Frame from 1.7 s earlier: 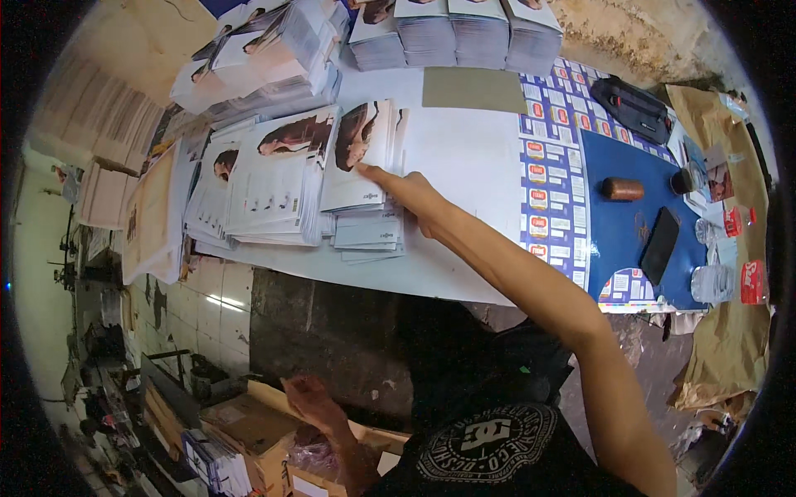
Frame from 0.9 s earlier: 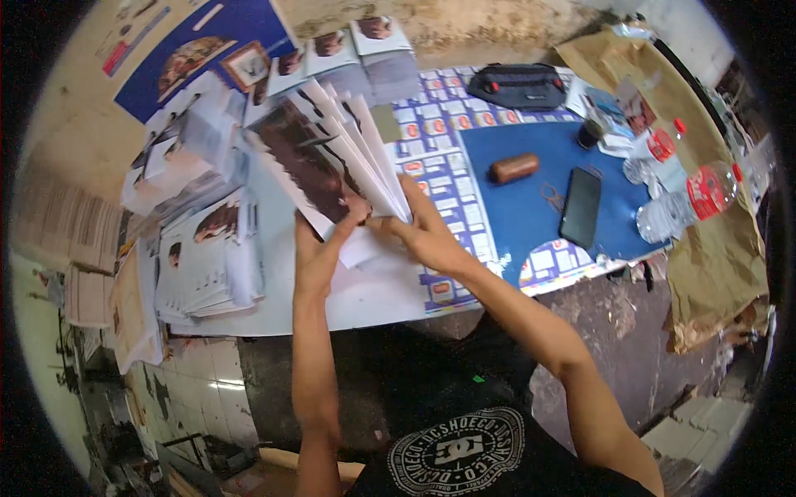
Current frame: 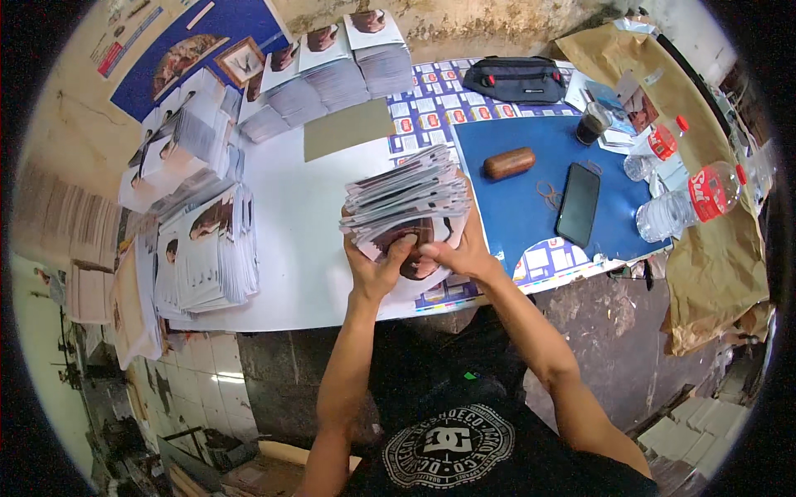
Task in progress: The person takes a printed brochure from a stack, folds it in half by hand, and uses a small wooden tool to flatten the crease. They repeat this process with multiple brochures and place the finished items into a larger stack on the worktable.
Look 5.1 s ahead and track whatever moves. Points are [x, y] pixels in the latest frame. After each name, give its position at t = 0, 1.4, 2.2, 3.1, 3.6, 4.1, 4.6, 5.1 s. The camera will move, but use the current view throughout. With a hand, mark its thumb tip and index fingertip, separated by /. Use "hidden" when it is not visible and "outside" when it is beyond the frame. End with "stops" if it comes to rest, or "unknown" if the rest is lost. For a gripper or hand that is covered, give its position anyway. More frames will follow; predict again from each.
stack of folded printed brochures: [405, 211] [431, 211] [420, 220] [392, 252] [392, 248] [401, 241] [409, 243] [404, 249]
left hand: [409, 233]/[386, 205] [444, 270]/[376, 204] [431, 262]/[386, 219] [386, 297]/[387, 277] [386, 296]/[372, 261] [401, 273]/[386, 243] [417, 299]/[380, 256] [413, 273]/[380, 236]
right hand: [418, 246]/[441, 163] [437, 229]/[439, 152] [464, 174]/[431, 175] [463, 245]/[432, 199] [448, 248]/[439, 199] [450, 228]/[434, 194] [466, 258]/[450, 204] [421, 277]/[442, 219]

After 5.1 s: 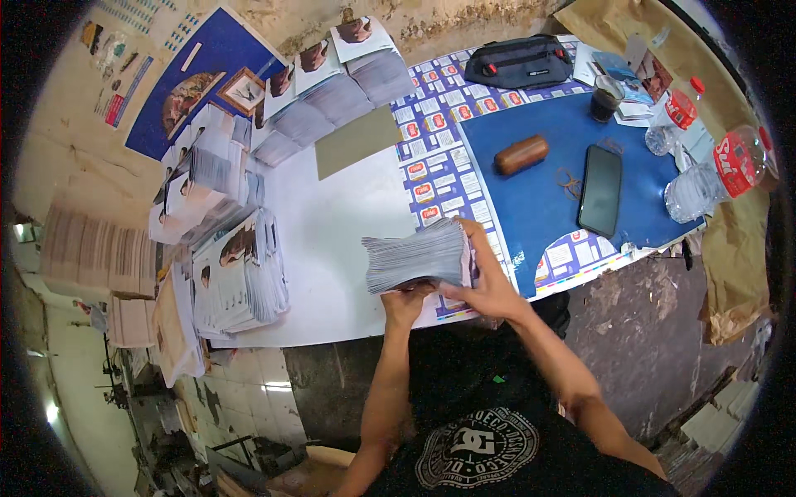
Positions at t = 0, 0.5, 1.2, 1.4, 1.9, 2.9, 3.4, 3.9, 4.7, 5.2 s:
stack of folded printed brochures: [419, 257] [408, 259] [417, 251] [421, 258] [418, 272] [403, 279] [403, 277] [401, 291] [406, 264] [411, 260]
left hand: [431, 280]/[398, 244] [396, 302]/[392, 274] [412, 305]/[396, 273] [414, 293]/[399, 256] [415, 290]/[405, 258] [409, 318]/[391, 296] [409, 317]/[394, 289] [386, 294]/[373, 274] [402, 303]/[399, 286] [411, 300]/[408, 284]
right hand: [435, 287]/[450, 224] [440, 308]/[458, 214] [447, 293]/[457, 215] [453, 286]/[448, 221] [441, 274]/[449, 252] [444, 308]/[449, 231] [449, 304]/[451, 236] [456, 293]/[447, 265] [450, 293]/[459, 223] [463, 297]/[460, 228]

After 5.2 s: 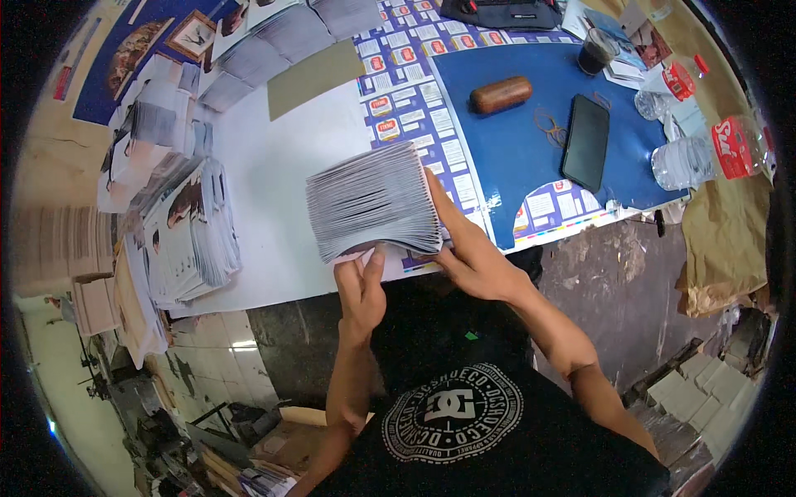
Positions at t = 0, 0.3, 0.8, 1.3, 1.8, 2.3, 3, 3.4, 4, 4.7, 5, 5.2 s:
stack of folded printed brochures: [373, 203] [377, 205] [378, 225] [373, 218] [356, 216] [371, 210] [372, 199] [373, 194] [380, 186] [412, 157] [403, 173] [415, 174]
left hand: [374, 248]/[370, 230] [381, 249]/[368, 231] [355, 240]/[345, 216] [351, 244]/[341, 226] [335, 255]/[322, 240] [371, 253]/[349, 230] [352, 237]/[341, 216] [371, 242]/[372, 240] [360, 218]/[345, 196] [374, 138]/[337, 128] [404, 157]/[359, 122] [415, 153]/[374, 119]
right hand: [435, 245]/[432, 166] [433, 246]/[439, 169] [443, 240]/[432, 187] [444, 227]/[424, 170] [425, 238]/[433, 157] [431, 242]/[430, 164] [444, 221]/[427, 173] [436, 232]/[439, 151] [431, 200]/[427, 163] [421, 145]/[438, 158] [417, 147]/[439, 155] [379, 142]/[386, 99]

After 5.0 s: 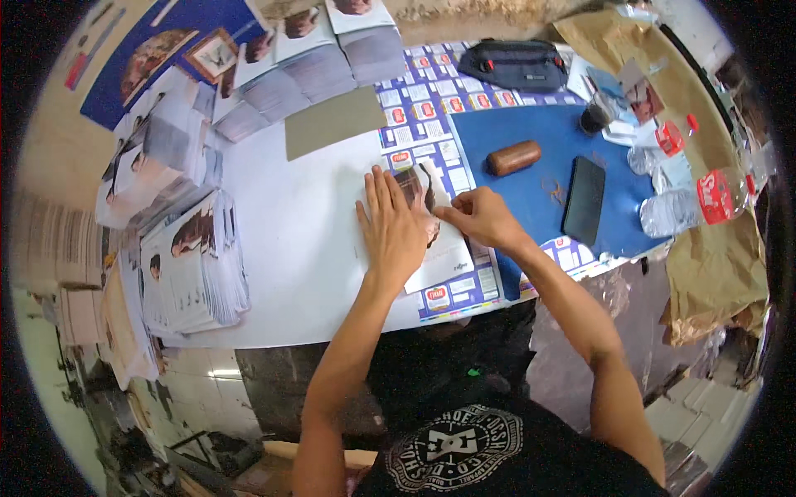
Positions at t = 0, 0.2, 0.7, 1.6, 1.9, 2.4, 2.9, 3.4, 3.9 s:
stack of folded printed brochures: [423, 227] [437, 232] [425, 235] [417, 241] [431, 233] [426, 237] [425, 234] [429, 219] [443, 214]
brown cylindrical wooden tool: [514, 157] [514, 157] [514, 157] [514, 157] [514, 157] [514, 157] [514, 157] [514, 157] [459, 189]
left hand: [424, 212]/[386, 173] [435, 210]/[400, 172] [430, 209]/[395, 174] [409, 219]/[383, 188] [423, 229]/[396, 193] [415, 243]/[388, 208] [421, 238]/[388, 204] [460, 294]/[430, 256] [478, 298]/[446, 257]
right hand: [439, 205]/[457, 213] [410, 199]/[418, 157] [394, 196]/[407, 151] [422, 230]/[419, 191] [440, 219]/[436, 181] [439, 238]/[432, 201] [441, 235]/[434, 199] [460, 203]/[461, 161] [435, 213]/[441, 178]

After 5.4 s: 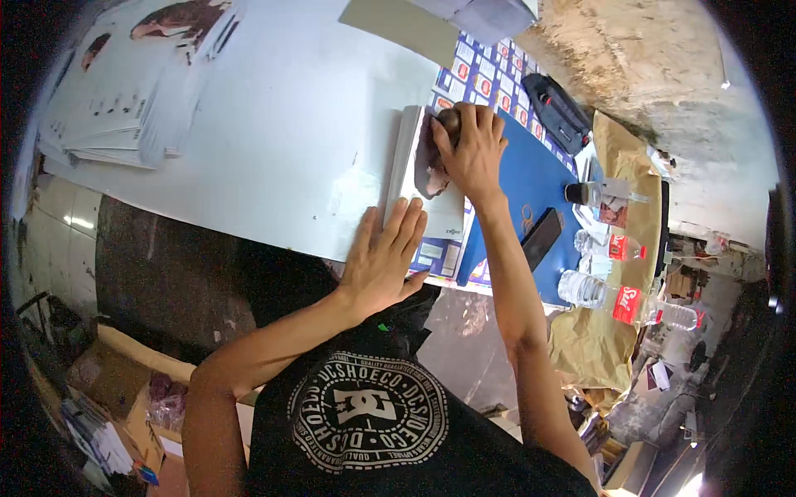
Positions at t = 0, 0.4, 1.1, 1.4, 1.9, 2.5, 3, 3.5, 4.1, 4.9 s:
stack of folded printed brochures: [429, 176] [433, 170] [429, 162] [426, 162] [403, 151] [392, 151] [392, 159] [389, 172] [382, 157] [384, 177]
brown cylindrical wooden tool: [450, 124] [505, 236] [526, 191] stops
left hand: [424, 270]/[420, 211] [425, 267]/[418, 209] [386, 134]/[370, 121] [402, 140]/[398, 142] [388, 127]/[387, 127] [377, 201]/[378, 163] [376, 201]/[370, 170] [368, 199]/[366, 176] [359, 198]/[347, 153] [358, 203]/[364, 155]
right hand: [436, 120]/[458, 104] [502, 225]/[508, 213] [587, 224]/[582, 201] [501, 169]/[461, 164] [440, 155]/[435, 143] [420, 217]/[463, 162] [415, 240]/[454, 177] [411, 232]/[443, 180] [398, 210]/[428, 160] [409, 217]/[443, 177]

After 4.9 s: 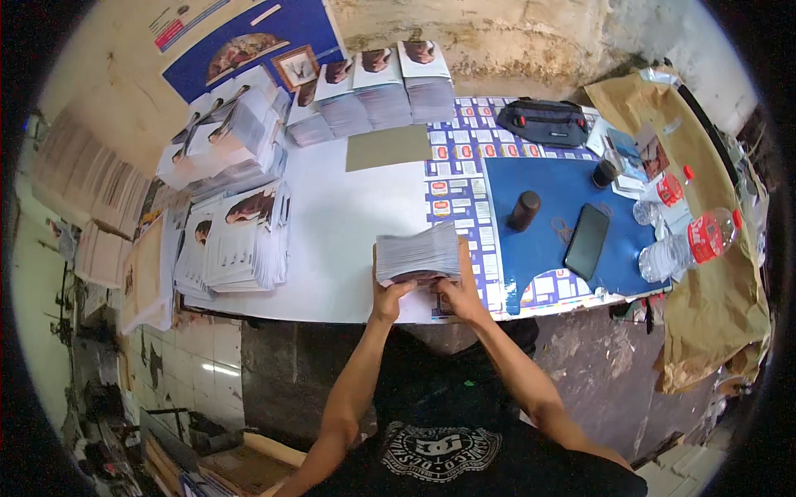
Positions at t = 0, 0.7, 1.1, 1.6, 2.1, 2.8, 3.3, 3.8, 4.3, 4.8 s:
stack of folded printed brochures: [418, 258] [412, 255] [403, 257] [369, 302] [405, 248] [434, 238] [438, 234] [432, 237] [376, 215] [316, 164]
left hand: [406, 282]/[401, 250] [409, 284]/[405, 270] [393, 261]/[383, 245] [277, 233]/[330, 250] [410, 281]/[401, 245] [415, 276]/[406, 249] [422, 271]/[398, 236] [404, 267]/[392, 248] [336, 261]/[358, 248] [299, 196]/[304, 191]
right hand: [436, 276]/[443, 238] [444, 288]/[459, 232] [423, 284]/[434, 254] [401, 324]/[402, 286] [432, 269]/[434, 246] [465, 275]/[462, 233] [455, 275]/[460, 233] [450, 268]/[451, 244] [389, 216]/[394, 218] [393, 185]/[387, 188]

